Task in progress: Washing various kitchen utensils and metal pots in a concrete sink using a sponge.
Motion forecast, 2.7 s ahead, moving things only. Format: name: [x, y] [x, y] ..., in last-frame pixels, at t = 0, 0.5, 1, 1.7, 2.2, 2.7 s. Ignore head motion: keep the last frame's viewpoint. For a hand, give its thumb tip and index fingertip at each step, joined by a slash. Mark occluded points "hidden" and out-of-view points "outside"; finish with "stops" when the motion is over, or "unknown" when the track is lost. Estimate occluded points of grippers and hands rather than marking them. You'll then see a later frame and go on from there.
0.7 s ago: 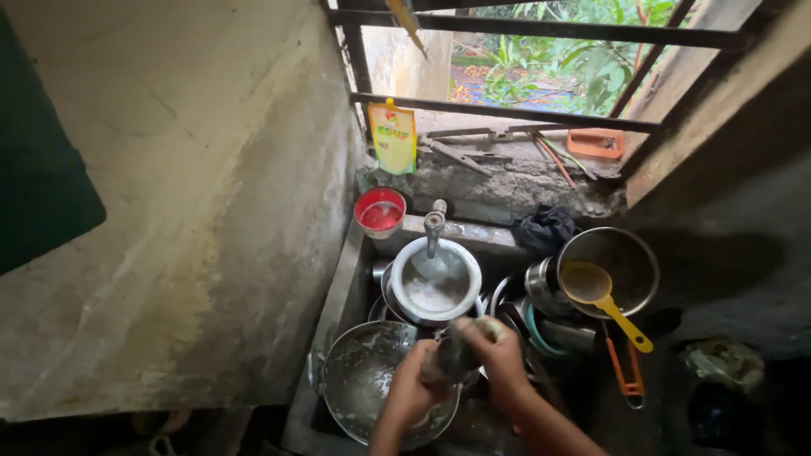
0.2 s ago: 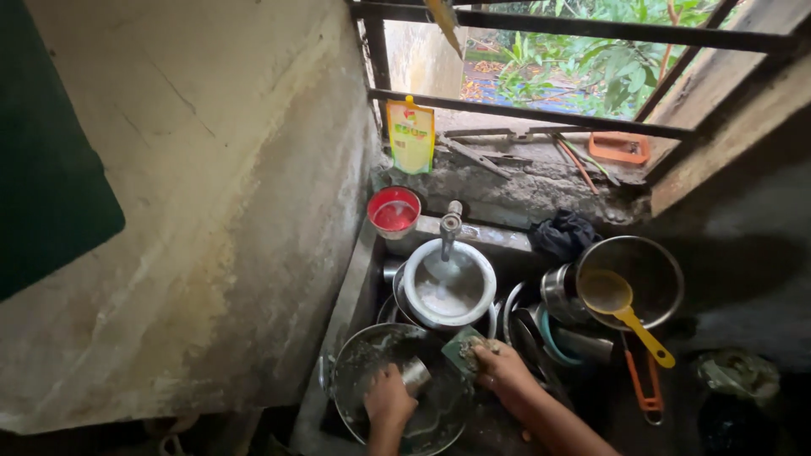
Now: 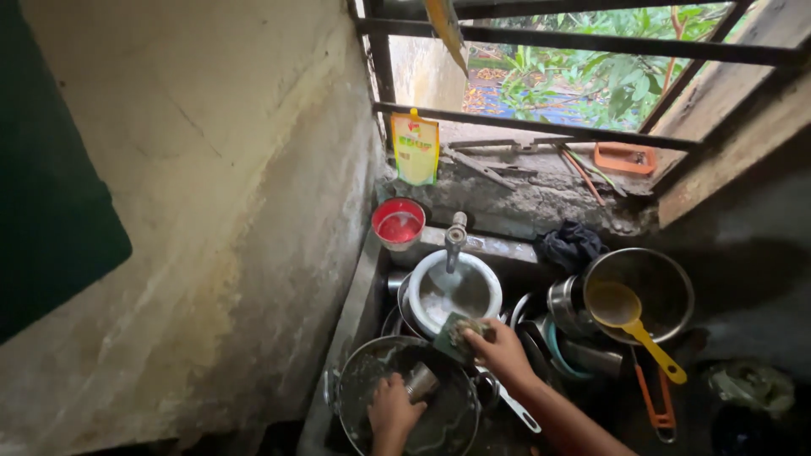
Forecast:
small steel cup: [418, 383] [420, 370] [418, 374] [438, 379] [441, 384] [450, 382]
green scrub sponge: [459, 337] [405, 221] [383, 219] stops
left hand: [423, 406]/[399, 379] [424, 376]/[410, 363] [430, 374]/[424, 362] [443, 385]/[438, 375] [452, 386]/[447, 375] [460, 380]/[456, 370]
right hand: [469, 331]/[466, 329] [410, 229]/[416, 215] [524, 363]/[522, 369] outside [578, 449]/[587, 455] [722, 403]/[719, 405]

